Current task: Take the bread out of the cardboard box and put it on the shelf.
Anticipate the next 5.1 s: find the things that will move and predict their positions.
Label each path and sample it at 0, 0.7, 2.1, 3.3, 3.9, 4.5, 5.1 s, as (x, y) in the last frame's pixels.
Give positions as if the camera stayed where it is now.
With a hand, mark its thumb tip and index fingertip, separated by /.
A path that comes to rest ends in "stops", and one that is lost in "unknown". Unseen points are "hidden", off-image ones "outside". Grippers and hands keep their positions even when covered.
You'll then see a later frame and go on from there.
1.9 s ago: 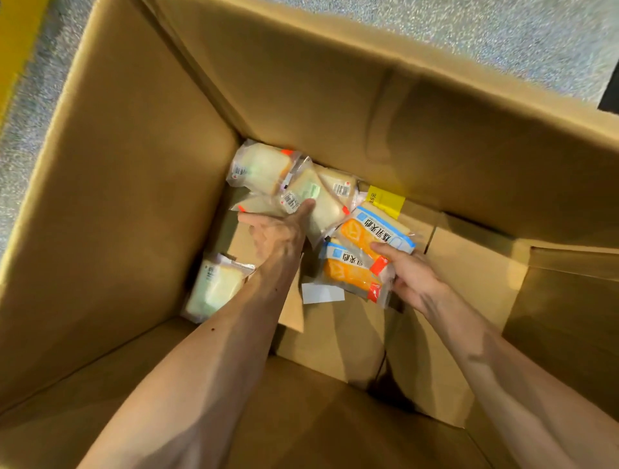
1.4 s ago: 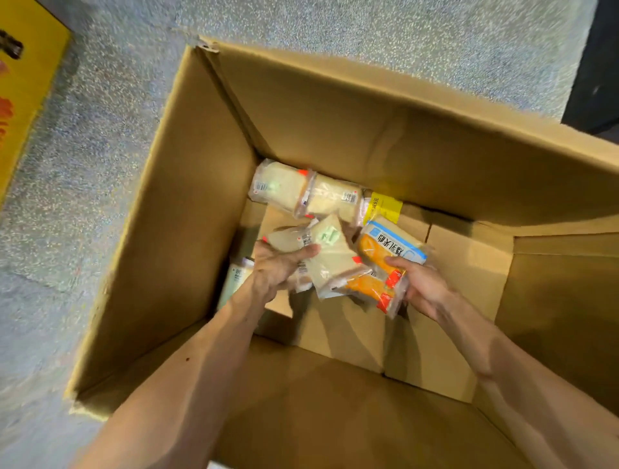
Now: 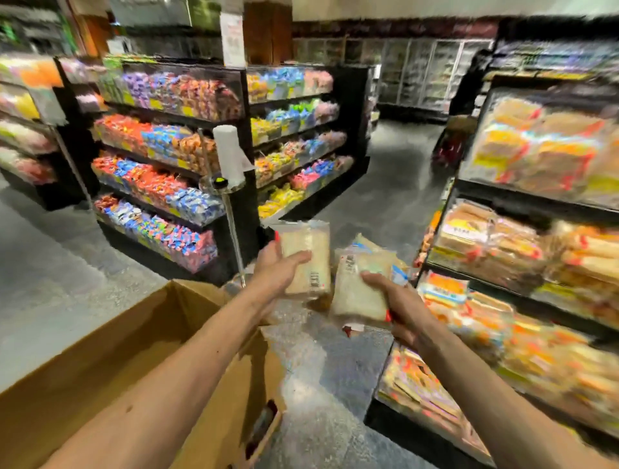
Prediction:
blue-label bread pack: (305, 257) (561, 281) (545, 108) (522, 106) stops
blue-label bread pack: (372, 276) (601, 301) outside (566, 145) (565, 112) (585, 136) (581, 137)
blue-label bread pack: (382, 261) outside outside (611, 129) outside outside (577, 123)
purple-label bread pack: (362, 288) (601, 317) outside (610, 142) outside outside (593, 148)
left hand: (310, 255)/(299, 244) (569, 279)/(598, 272) (573, 112)/(585, 109) (584, 134)/(576, 143) (566, 109)/(545, 94) (583, 133)/(570, 125) (571, 121)/(571, 123)
right hand: (361, 280)/(358, 274) (608, 296)/(577, 296) outside outside/(599, 141) outside outside (596, 135)/(581, 141)

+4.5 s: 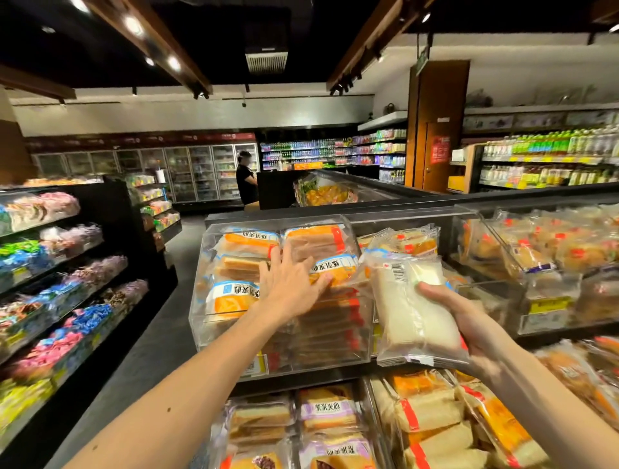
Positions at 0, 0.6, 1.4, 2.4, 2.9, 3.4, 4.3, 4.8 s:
blue-label bread pack: (389, 266) (314, 273) (255, 285) (245, 284) stops
purple-label bread pack: (414, 309) (351, 328) (323, 318) outside (319, 415) (327, 404) hidden hidden
left hand: (329, 272)/(312, 257) (304, 274)/(307, 274) (240, 270)/(244, 262) outside (318, 436)/(313, 417) (326, 412)/(310, 408) unknown
right hand: (411, 296)/(396, 288) (343, 308)/(331, 314) (311, 304)/(305, 300) outside (332, 416)/(345, 417) (343, 413)/(351, 403) unknown

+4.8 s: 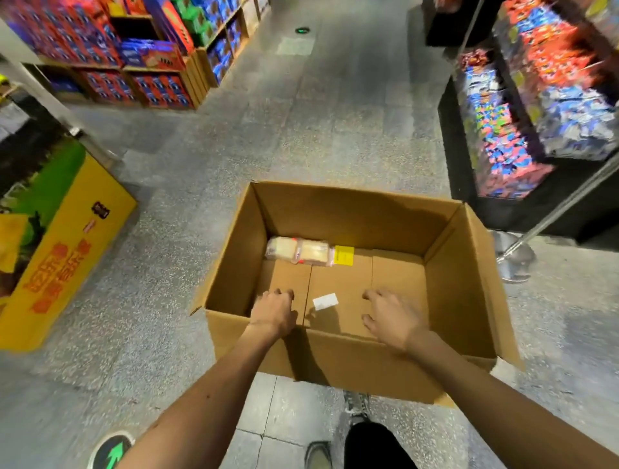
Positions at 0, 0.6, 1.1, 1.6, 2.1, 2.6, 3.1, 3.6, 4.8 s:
blue-label bread pack: (313, 252) (313, 252) (315, 268) (325, 267) (337, 272) (335, 235) outside hidden hidden
purple-label bread pack: hidden (270, 314) (289, 276) (287, 248) (303, 257) (302, 243) (554, 302) hidden hidden
purple-label bread pack: (282, 249) (282, 249) (282, 249) (274, 244) (287, 253) (288, 230) (555, 224) hidden hidden
left hand: (298, 313)/(295, 298) (269, 304)/(273, 283) (289, 277)/(285, 275) (287, 243)/(271, 251) (302, 253)/(290, 257) (302, 236)/(292, 233) (614, 273)/(587, 251) unknown
right hand: (361, 313)/(361, 294) (313, 255)/(314, 245) (316, 269)/(325, 257) (319, 267)/(325, 263) (332, 271)/(337, 268) (317, 243)/(331, 233) outside unknown

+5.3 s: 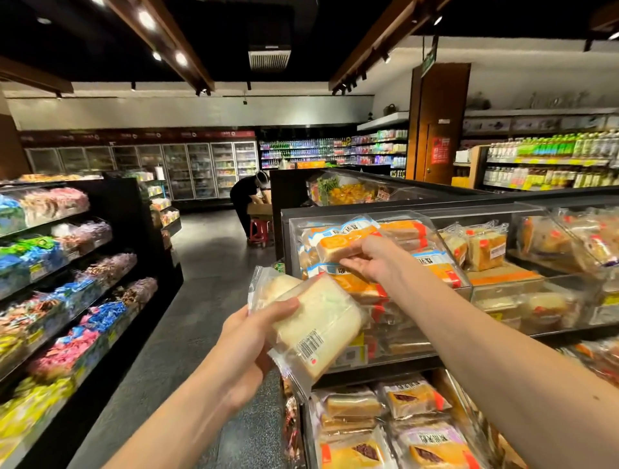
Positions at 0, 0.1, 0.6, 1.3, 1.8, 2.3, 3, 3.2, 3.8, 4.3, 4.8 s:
blue-label bread pack: (343, 238) (342, 238) (343, 238) (333, 233) stops
purple-label bread pack: (319, 326) (319, 326) (319, 330) (323, 345) (305, 337) (368, 332) (440, 449) (432, 440) stops
purple-label bread pack: (280, 295) (278, 294) (274, 297) (282, 310) (261, 311) (330, 290) (419, 417) (401, 431) (394, 443) (433, 437) (419, 396)
left hand: (302, 310)/(298, 301) (299, 310)/(297, 300) (295, 315)/(292, 305) (306, 328)/(299, 316) (283, 326)/(276, 313) (357, 317)/(331, 291) (392, 401)/(383, 400) (373, 414)/(364, 412) (373, 443)/(365, 424) (394, 427)/(386, 423) (402, 407)/(397, 400)
right hand: (353, 256)/(343, 250) (353, 256)/(347, 248) (357, 253)/(354, 248) (330, 229)/(341, 235) (339, 240)/(345, 233) (411, 276)/(395, 309) (474, 453)/(457, 408) (459, 440)/(454, 384) (428, 409)/(433, 433) (451, 428)/(442, 415) (422, 395)/(434, 387)

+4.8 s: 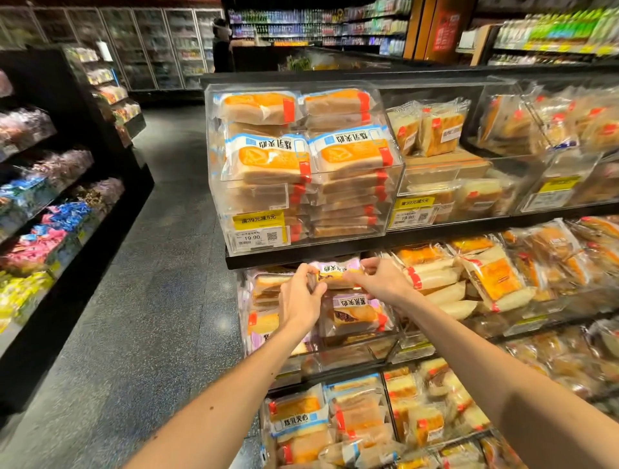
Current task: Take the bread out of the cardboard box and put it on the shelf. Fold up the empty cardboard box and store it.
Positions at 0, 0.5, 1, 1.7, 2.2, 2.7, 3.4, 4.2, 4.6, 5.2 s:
purple-label bread pack: (337, 272) (348, 271) (380, 277) hidden hidden hidden hidden hidden hidden hidden
left hand: (324, 282)/(319, 276) (329, 279)/(323, 261) (285, 337)/(284, 331) unknown
right hand: (342, 272)/(358, 266) (359, 273)/(360, 267) (334, 338)/(332, 334) unknown

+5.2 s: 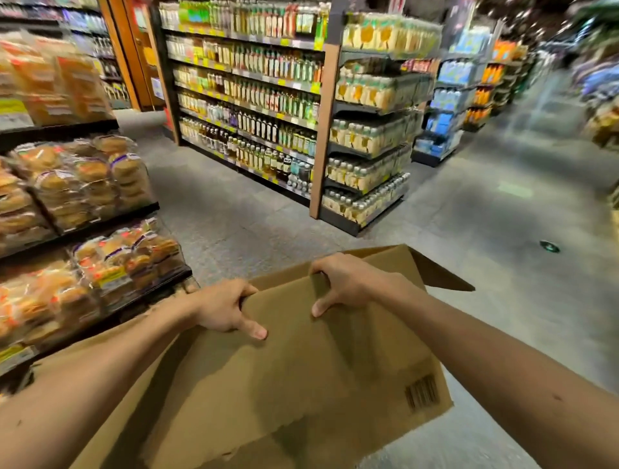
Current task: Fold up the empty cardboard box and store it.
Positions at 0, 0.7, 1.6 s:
large cardboard box: (280, 367) (317, 220) (299, 250)
left hand: (267, 336)/(260, 317) (316, 226)/(316, 221) (298, 277)/(298, 274)
right hand: (308, 312)/(308, 276) (336, 218)/(336, 209) (314, 278)/(315, 275)

